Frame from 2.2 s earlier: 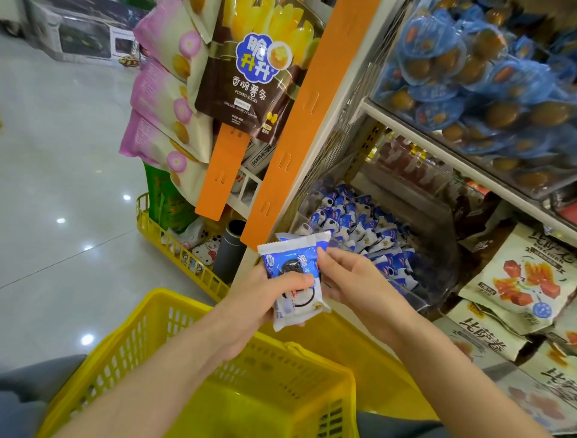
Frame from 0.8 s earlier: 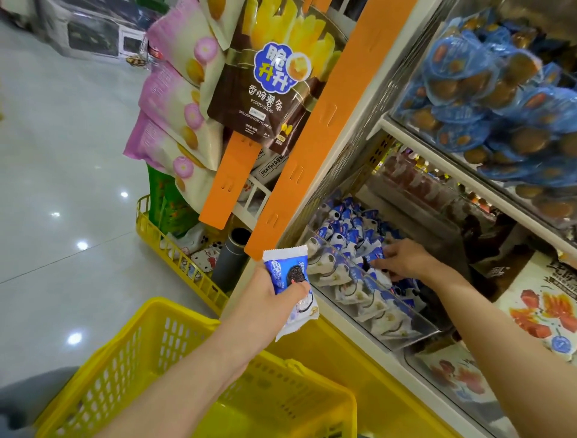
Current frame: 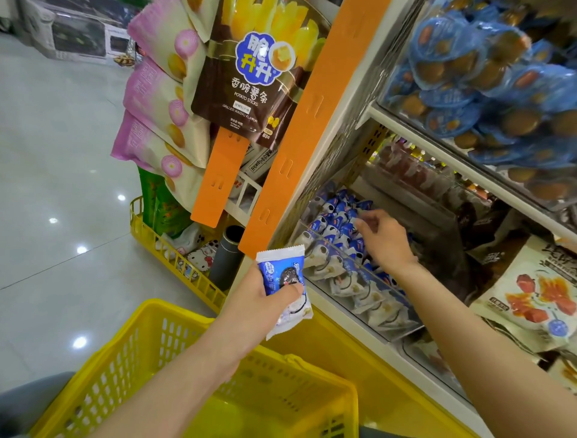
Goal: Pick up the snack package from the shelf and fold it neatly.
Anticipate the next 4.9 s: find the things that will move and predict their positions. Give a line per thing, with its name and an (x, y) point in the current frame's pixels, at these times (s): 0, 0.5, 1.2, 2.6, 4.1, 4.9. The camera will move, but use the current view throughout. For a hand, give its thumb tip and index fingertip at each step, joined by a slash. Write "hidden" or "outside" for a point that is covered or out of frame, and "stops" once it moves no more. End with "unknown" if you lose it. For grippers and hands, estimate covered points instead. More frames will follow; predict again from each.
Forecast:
blue and white cookie packet: (286, 288) (285, 317) (300, 308) (297, 304) (267, 335) (271, 322)
left hand: (298, 278)/(291, 256) (297, 302)/(294, 292) (297, 309)/(294, 307) (253, 292)/(269, 318) (266, 309)/(261, 315) (253, 316)/(268, 309)
right hand: (356, 216)/(360, 214) (286, 290)/(284, 287) (316, 283)/(316, 293) (308, 292)/(307, 290) (263, 321)/(266, 307) (270, 309)/(279, 286)

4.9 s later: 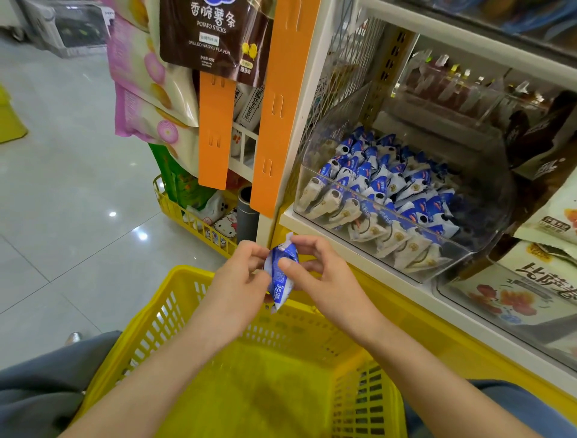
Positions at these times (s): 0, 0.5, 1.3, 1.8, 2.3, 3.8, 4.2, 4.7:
blue and white cookie packet: (281, 273) (285, 263) (296, 232) (302, 221) (300, 226) (424, 142) (412, 186) (396, 186)
blue and white cookie packet: hidden hidden hidden (407, 203) (411, 204) (285, 249) stops
left hand: (264, 269)/(276, 260) (280, 245)/(290, 257) (302, 240)/(292, 218) (308, 225)/(296, 210) (307, 229)/(294, 214) (298, 241)/(297, 233) (299, 240)/(297, 227) (299, 242)/(295, 228)
right hand: (277, 260)/(286, 236) (297, 242)/(292, 252) (417, 164)/(405, 164) (407, 196)/(418, 200) (415, 194)/(416, 192) (430, 132)/(435, 146) (413, 177)/(421, 189) (388, 180)/(401, 190)

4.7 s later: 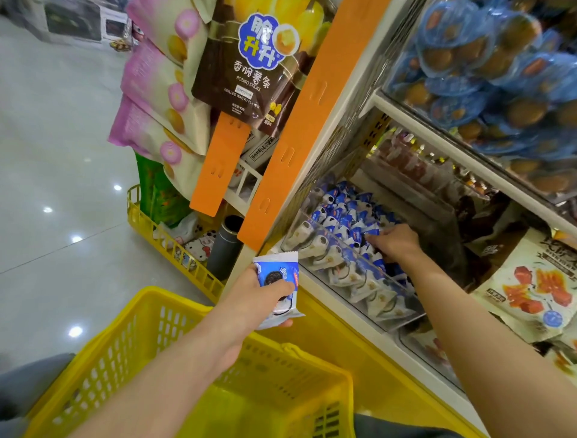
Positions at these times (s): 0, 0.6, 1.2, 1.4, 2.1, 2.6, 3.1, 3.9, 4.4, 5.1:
blue and white cookie packet: (279, 288) (289, 294) (278, 319) (275, 320) (287, 291) (286, 329) (286, 332) (275, 279) (291, 290) (290, 316)
left hand: (292, 283)/(288, 268) (299, 287)/(297, 275) (283, 287)/(286, 293) (279, 282)/(284, 297) (271, 270)/(278, 267) (282, 294)/(291, 306) (279, 288)/(285, 301) (273, 277)/(280, 279) (286, 296)/(278, 271) (283, 295)/(283, 304)
right hand: (365, 234)/(377, 245) (362, 213)/(364, 207) (285, 288)/(287, 299) (284, 292)/(283, 295) (290, 296)/(297, 281) (278, 299)/(279, 295) (283, 299)/(283, 298) (289, 293)/(284, 283) (300, 285)/(305, 276) (287, 295)/(292, 300)

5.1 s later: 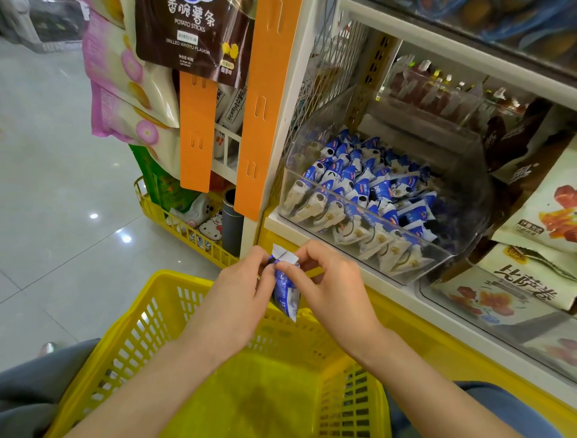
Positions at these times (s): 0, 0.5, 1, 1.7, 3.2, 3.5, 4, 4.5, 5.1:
blue and white cookie packet: (285, 282) (273, 271) (280, 264) (268, 269) (301, 224) (300, 224) (282, 234) (314, 229) (411, 197)
blue and white cookie packet: hidden hidden hidden hidden (409, 209) (408, 198) (309, 245) (303, 279) (294, 259)
left hand: (275, 261)/(277, 270) (257, 255)/(266, 250) (261, 261)/(271, 244) (254, 247)/(274, 254) (308, 226)/(302, 207) (305, 223)/(299, 210) (312, 242)/(312, 221) (332, 262)/(327, 239) (302, 230)/(296, 230)
right hand: (276, 260)/(286, 265) (264, 275)/(266, 255) (276, 265)/(274, 243) (277, 262)/(276, 235) (408, 208)/(417, 206) (413, 176)/(413, 175) (326, 224)/(322, 221) (333, 216)/(322, 232) (421, 168)/(423, 183)

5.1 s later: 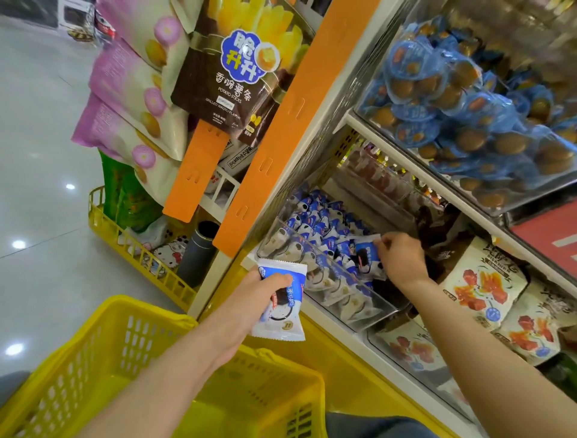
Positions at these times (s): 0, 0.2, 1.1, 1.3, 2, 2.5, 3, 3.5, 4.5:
blue and white cookie packet: (280, 301) (281, 301) (275, 309) (268, 314) (264, 324) (260, 293) (265, 326) (268, 337) (268, 301)
left hand: (290, 276)/(286, 275) (291, 275)/(288, 275) (281, 292)/(286, 282) (278, 298)/(282, 282) (266, 282)/(276, 302) (254, 281)/(257, 275) (258, 291)/(266, 295) (258, 296)/(265, 305) (264, 291)/(274, 290)
right hand: (377, 237)/(376, 248) (365, 251)/(367, 262) (334, 237)/(327, 233) (283, 277)/(281, 265) (268, 298)/(268, 296) (272, 311)/(269, 298) (270, 293)/(267, 300) (264, 301)/(262, 301) (281, 285)/(276, 275)

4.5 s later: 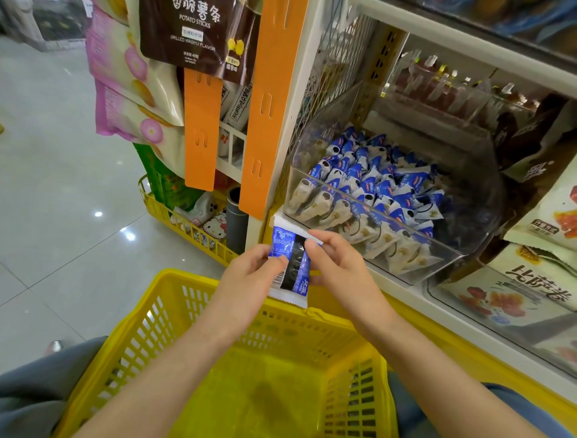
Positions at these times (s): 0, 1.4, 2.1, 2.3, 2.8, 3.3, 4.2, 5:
blue and white cookie packet: (291, 261) (279, 274) (281, 265) (288, 271) (324, 244) (447, 163) (419, 200) hidden
left hand: (284, 251)/(294, 248) (264, 250)/(270, 252) (266, 255)/(292, 249) (295, 246)/(297, 249) (319, 251)/(322, 228) (347, 180)/(349, 171) (335, 178)/(344, 179) (326, 182)/(334, 186)
right hand: (304, 241)/(299, 232) (279, 262)/(275, 244) (292, 249)/(281, 234) (299, 246)/(297, 251) (321, 253)/(323, 233) (444, 157)/(463, 148) (409, 208)/(424, 214) (337, 137)/(335, 134)

